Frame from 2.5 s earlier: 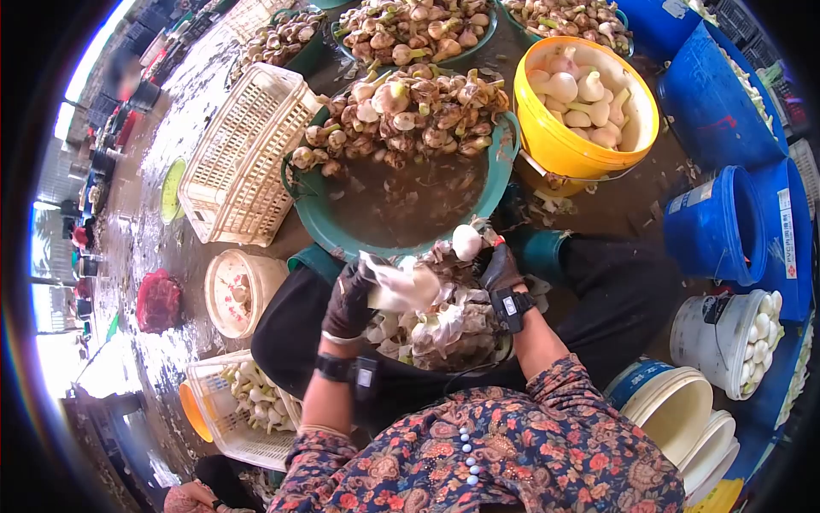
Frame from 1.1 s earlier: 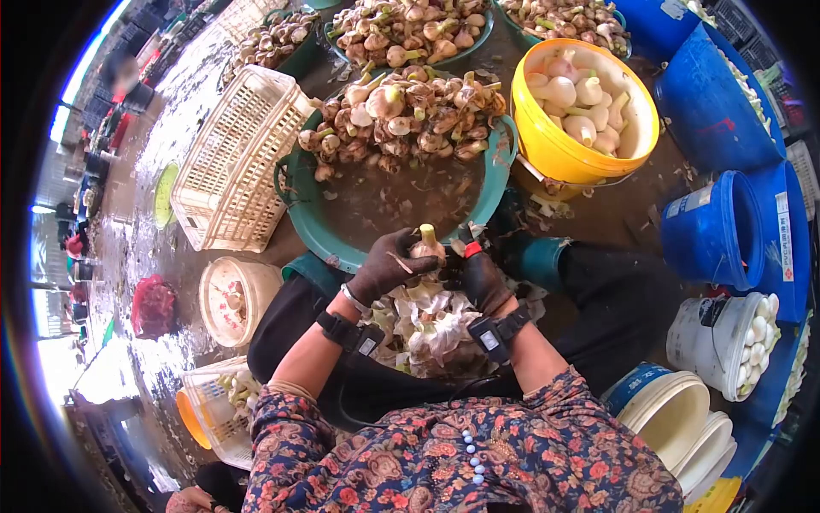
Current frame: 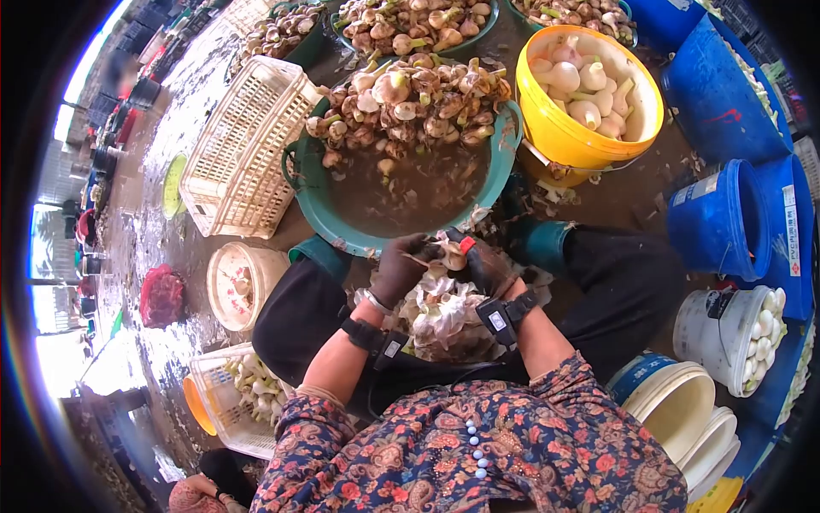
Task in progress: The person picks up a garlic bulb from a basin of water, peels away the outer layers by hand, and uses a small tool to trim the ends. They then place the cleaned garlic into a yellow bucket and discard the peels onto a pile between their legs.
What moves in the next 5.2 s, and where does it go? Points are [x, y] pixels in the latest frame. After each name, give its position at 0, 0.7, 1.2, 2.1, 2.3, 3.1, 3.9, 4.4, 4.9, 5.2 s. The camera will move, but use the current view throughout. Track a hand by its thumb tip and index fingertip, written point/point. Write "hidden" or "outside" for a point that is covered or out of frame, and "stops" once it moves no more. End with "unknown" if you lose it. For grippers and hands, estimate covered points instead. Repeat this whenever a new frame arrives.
small knife with red band: [465, 242] [456, 271] [438, 274] [584, 157] [506, 190] [479, 233] [468, 264] [472, 237] [474, 227] [420, 146]
garlic bulb: [447, 253] [434, 250] [422, 252] [621, 104] [630, 129] stops
garlic bulb: [386, 167] [386, 167] [386, 167] [382, 170] [390, 177] [440, 219] [440, 242] [443, 244] [446, 225] [387, 140]
left hand: [437, 249]/[436, 243] [416, 236]/[422, 237] [405, 237]/[416, 236] [374, 199]/[385, 174] [390, 195]/[400, 176] [447, 239]/[443, 219] [424, 234]/[433, 234] [425, 251]/[428, 243] [371, 218]/[355, 210] [346, 153]/[324, 158]
right hand: [456, 236]/[444, 240] [438, 268]/[434, 242] [437, 268]/[428, 249] [569, 140]/[534, 128] [501, 171]/[483, 175] [469, 217]/[448, 234] [450, 259]/[444, 229] [463, 233]/[457, 228] [468, 223]/[450, 219] [418, 141]/[400, 141]

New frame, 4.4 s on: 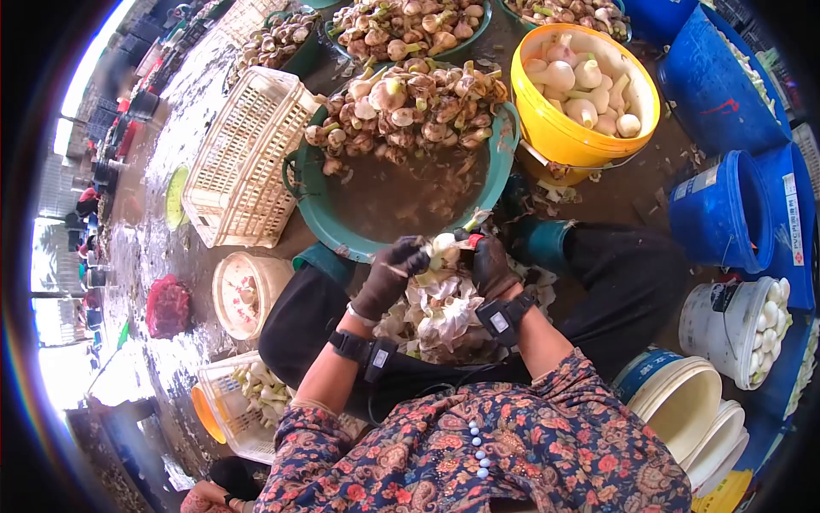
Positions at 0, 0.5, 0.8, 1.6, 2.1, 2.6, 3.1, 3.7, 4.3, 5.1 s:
small knife with red band: [473, 240] [475, 230] [417, 151] [438, 218] [474, 247] [477, 251] [451, 283] [492, 229] [497, 216] [477, 243]
garlic bulb: [443, 249] [447, 230] [385, 147] hidden hidden hidden hidden hidden hidden hidden
garlic bulb: hidden hidden hidden [419, 221] [443, 243] [458, 258] [424, 256] [461, 231] [574, 53] [574, 53]
left hand: [426, 256]/[429, 248] [373, 225]/[356, 217] [346, 160]/[324, 166] [427, 236]/[418, 209] [438, 259]/[442, 241] [447, 258]/[443, 244] [411, 239]/[421, 242] [377, 284]/[381, 272] [383, 215]/[382, 207] [433, 257]/[441, 241]
right hand: [464, 236]/[457, 232] [469, 226]/[450, 223] [416, 146]/[398, 147] [424, 209]/[434, 221] [464, 234]/[453, 245] [469, 237]/[449, 253] [444, 276]/[435, 244] [481, 219]/[463, 222] [487, 196]/[470, 198] [471, 228]/[450, 229]

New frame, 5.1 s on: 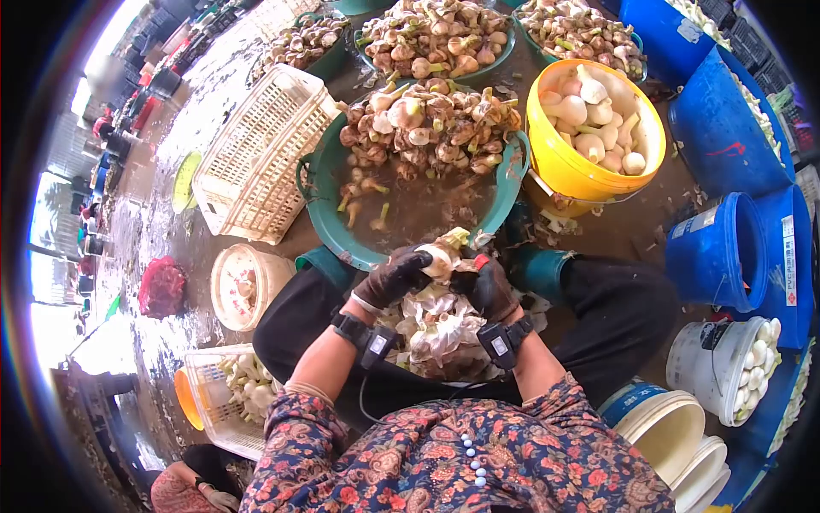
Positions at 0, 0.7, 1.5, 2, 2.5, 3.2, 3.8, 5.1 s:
small knife with red band: [478, 263] [470, 278] [480, 252] [451, 274] [468, 265] [543, 226] [457, 255] [460, 288]
garlic bulb: [439, 258] [436, 265] [451, 244] [431, 248] [440, 257] [515, 172] hidden hidden
garlic bulb: [379, 221] [379, 221] [379, 221] [379, 221] [379, 221] [390, 235] [398, 259] [421, 284]
left hand: [434, 272]/[444, 258] [422, 267]/[423, 247] [417, 277]/[408, 256] [428, 258]/[427, 239] [431, 272]/[427, 253] [399, 248]/[383, 238] [449, 270]/[443, 252] [430, 271]/[434, 272]
right hand: [473, 248]/[454, 247] [452, 274]/[446, 250] [474, 242]/[466, 242] [438, 265]/[445, 243] [457, 252]/[456, 244] [544, 208]/[511, 195] [449, 242]/[447, 257] [443, 283]/[439, 265]

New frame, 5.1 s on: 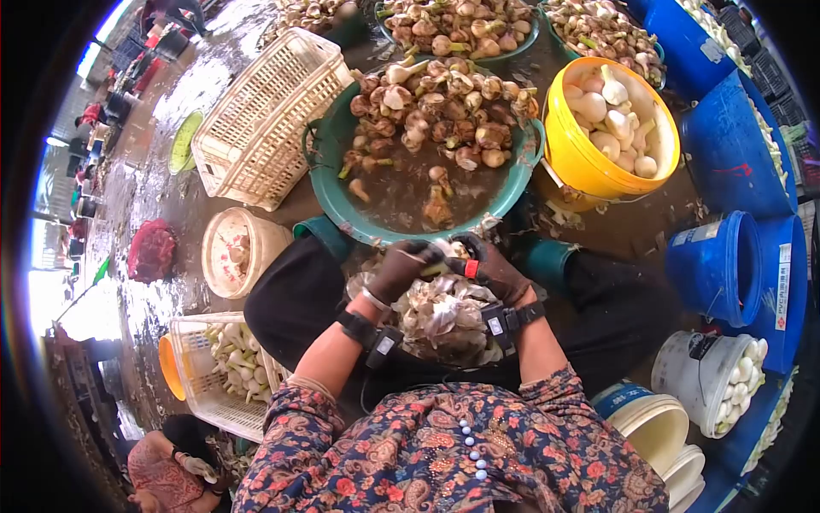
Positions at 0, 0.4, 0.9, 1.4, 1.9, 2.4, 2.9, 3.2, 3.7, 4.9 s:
small knife with red band: [468, 268] [452, 265] [487, 239] [487, 236] [493, 232] [475, 243] [472, 241] [484, 237] [486, 238] [469, 254]
garlic bulb: [443, 258] [434, 245] [459, 244] [464, 242] [473, 239] [462, 247] [453, 248] [462, 247] [323, 145] hidden
left hand: [438, 248]/[441, 250] [412, 237]/[425, 239] [444, 248]/[442, 239] [435, 278]/[429, 265] [429, 308]/[424, 300] [457, 260]/[455, 251] [449, 253]/[440, 242] [442, 320]/[434, 310] [328, 160]/[344, 153] [444, 271]/[444, 237]
right hand: [451, 262]/[448, 243] [444, 254]/[446, 242] [476, 232]/[463, 226] [479, 226]/[468, 227] [487, 219]/[484, 226] [469, 232]/[468, 234] [466, 233]/[464, 234] [476, 230]/[473, 236] [481, 219]/[458, 233] [461, 243]/[463, 252]

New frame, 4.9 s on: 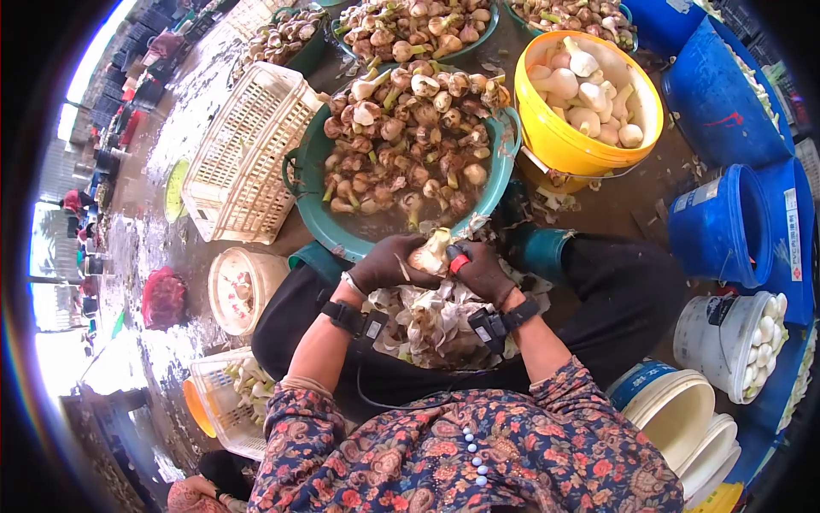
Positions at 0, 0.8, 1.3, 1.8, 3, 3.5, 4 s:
small knife with red band: [457, 260] [454, 263] [437, 289] [472, 247] [462, 234] [450, 251] [474, 243]
garlic bulb: [430, 254] [438, 261] [419, 261] [436, 250] [611, 125] stops
garlic bulb: hidden hidden hidden hidden [418, 217] [433, 254] [441, 254]
left hand: [433, 283]/[430, 247] [426, 258]/[426, 253] [397, 240]/[406, 244] [390, 265]/[391, 241] [427, 230]/[428, 223] [444, 272]/[435, 240] [447, 270]/[441, 244]
right hand: [447, 251]/[452, 258] [438, 257]/[434, 257] [433, 283]/[418, 256] [463, 235]/[450, 240] [453, 220]/[454, 229] [442, 240]/[454, 252] [463, 230]/[446, 240]

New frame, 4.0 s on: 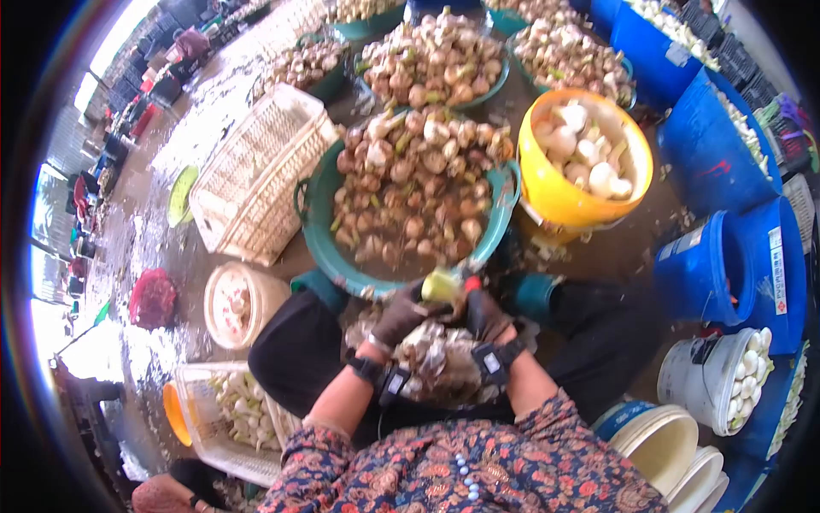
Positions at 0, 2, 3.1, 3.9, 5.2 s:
small knife with red band: [471, 283] [478, 283] [474, 282] [508, 255] [464, 286]
garlic bulb: [441, 291] [454, 293] [446, 286] [554, 105] [554, 105]
left hand: [446, 306]/[441, 282] [369, 312]/[376, 312] [416, 300]/[415, 308] [416, 268]/[409, 255] [457, 312]/[442, 275]
right hand: [463, 271]/[446, 279] [467, 274]/[454, 273] [463, 272]/[439, 273] [504, 233]/[481, 240] [461, 282]/[443, 281]

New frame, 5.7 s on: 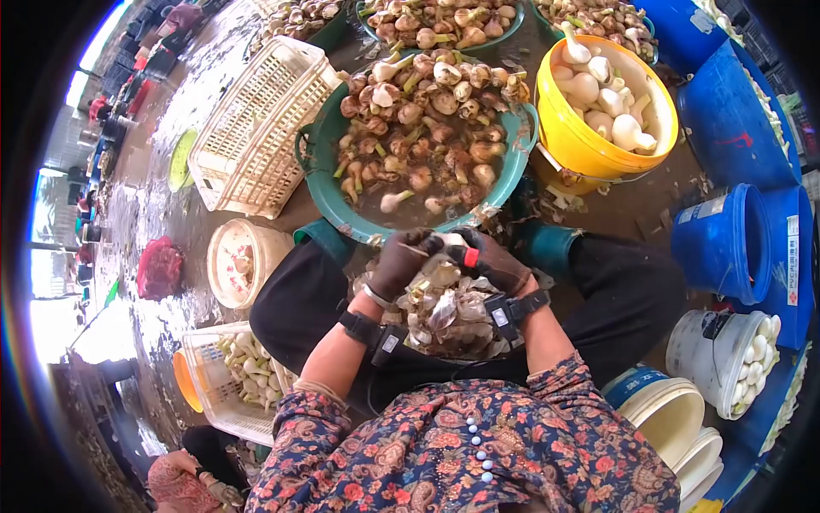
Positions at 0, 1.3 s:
small knife with red band: [468, 256] [464, 234]
left hand: [436, 240]/[439, 236] [446, 256]/[439, 237]
right hand: [453, 252]/[447, 240] [456, 217]/[443, 232]

